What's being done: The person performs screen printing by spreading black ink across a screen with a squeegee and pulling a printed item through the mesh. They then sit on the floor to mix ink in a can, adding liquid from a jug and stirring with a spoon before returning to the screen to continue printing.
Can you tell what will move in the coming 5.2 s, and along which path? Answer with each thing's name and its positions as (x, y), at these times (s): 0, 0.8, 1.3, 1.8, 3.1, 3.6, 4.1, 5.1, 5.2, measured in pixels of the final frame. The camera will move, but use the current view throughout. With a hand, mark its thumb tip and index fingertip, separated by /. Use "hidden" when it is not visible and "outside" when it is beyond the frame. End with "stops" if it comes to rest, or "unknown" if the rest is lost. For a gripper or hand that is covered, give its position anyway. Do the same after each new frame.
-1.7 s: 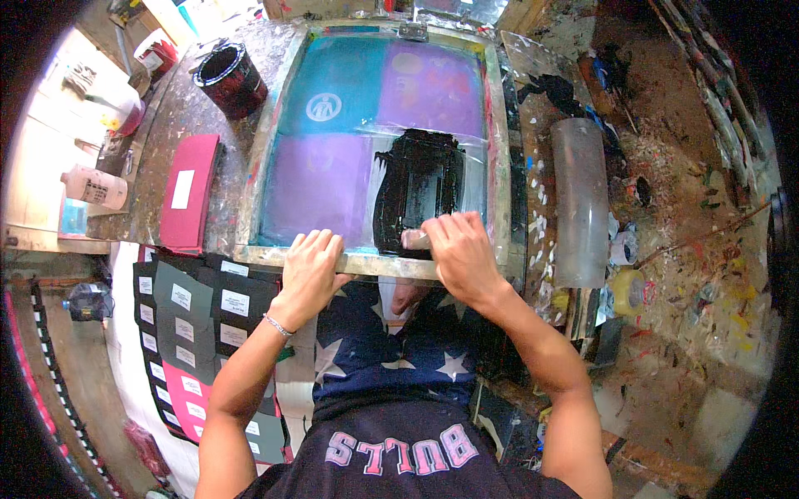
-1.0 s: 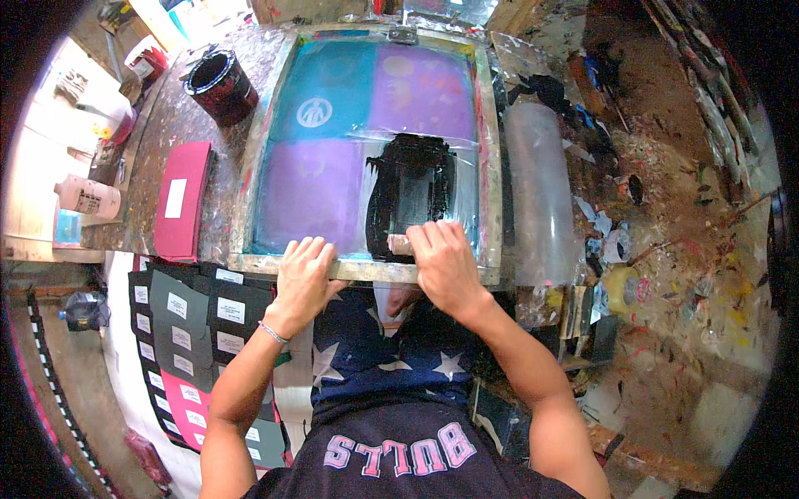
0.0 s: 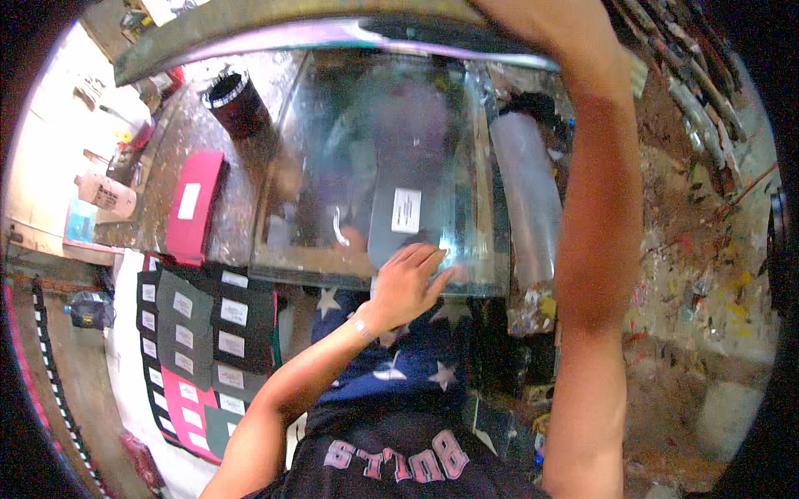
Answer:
wooden screen printing frame: (368, 31) (371, 27) (376, 20) (382, 12) hidden hidden hidden (372, 162) (368, 163)
translucent plastic sheet: (527, 193) (527, 193) (527, 193) (527, 193) (443, 207) (442, 206) (483, 195) (539, 209) (539, 209)
gray fabric piece with white label: (406, 210) (333, 278) (227, 403) stops
left hand: (452, 277)/(446, 250) (303, 305)/(302, 306) (260, 409)/(261, 408) (296, 326)/(296, 317) (372, 261)/(373, 212) (372, 264)/(373, 212) (465, 231)/(468, 206) (343, 285)/(335, 259) (343, 286)/(334, 260)

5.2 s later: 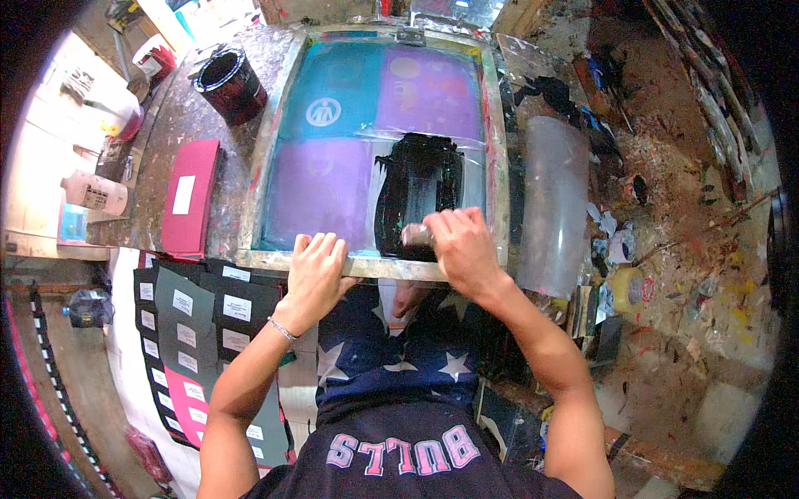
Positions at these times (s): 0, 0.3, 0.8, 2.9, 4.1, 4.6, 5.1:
wooden screen printing frame: (377, 150) (379, 146) (379, 145) (417, 14) hidden hidden (418, 23)
small wooden squeegee: (422, 236) (431, 139) (418, 249) hidden hidden hidden hidden
translucent plastic sheet: (553, 203) (553, 203) (553, 203) hidden (458, 195) (461, 195) (465, 196)
left hand: (352, 281)/(343, 255) (353, 279)/(343, 254) (351, 280)/(340, 254) (290, 342)/(293, 334) (386, 254)/(388, 198) unknown
right hand: (440, 231)/(431, 220) (440, 150)/(436, 136) (423, 258)/(431, 244) outside unknown

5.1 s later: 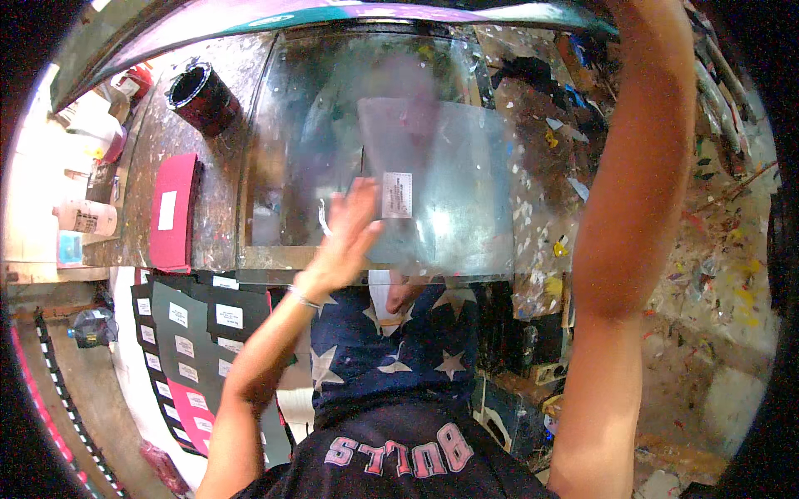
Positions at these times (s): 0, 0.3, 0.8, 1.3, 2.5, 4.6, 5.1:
wooden screen printing frame: (343, 12) (339, 13) (350, 144) (351, 146) (296, 44) (375, 3) outside
small wooden squeegee: hidden hidden (396, 240) (403, 214) hidden hidden hidden
translucent plastic sheet: (437, 187) (551, 198) (551, 198) (551, 198) (551, 198) hidden (437, 192)
left hand: (389, 229)/(388, 186) (484, 211)/(451, 139) (338, 280)/(323, 256) (339, 280)/(325, 257) (373, 231)/(356, 199) (290, 320)/(294, 317) (359, 248)/(362, 204)

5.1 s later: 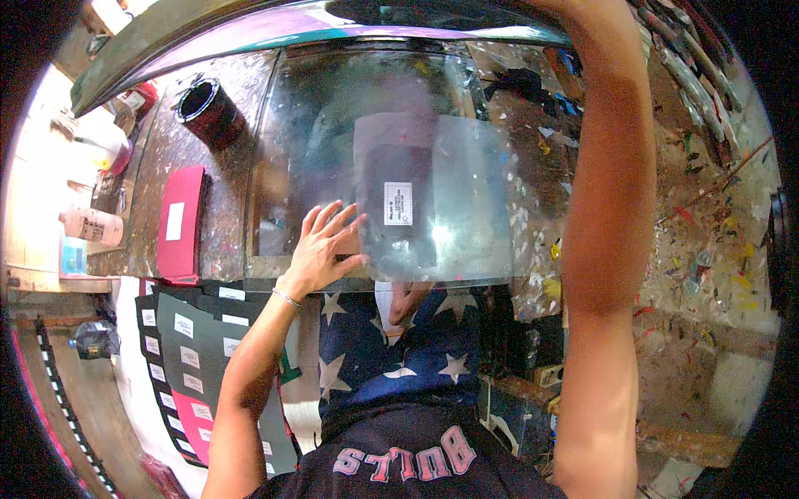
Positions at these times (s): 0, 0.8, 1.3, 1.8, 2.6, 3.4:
wooden screen printing frame: (350, 19) (350, 25) (328, 20) (351, 156) hidden (345, 130)
small wooden squeegee: hidden hidden hidden (393, 247) (401, 144) (415, 190)
translucent plastic sheet: (434, 200) (433, 198) (498, 180) (538, 186) stops
left hand: (362, 257)/(364, 215) (369, 265)/(366, 213) (496, 204)/(496, 191) (329, 283)/(316, 259) unknown
right hand: outside outside outside (400, 266)/(400, 240) (411, 145)/(405, 133) (380, 210)/(431, 178)

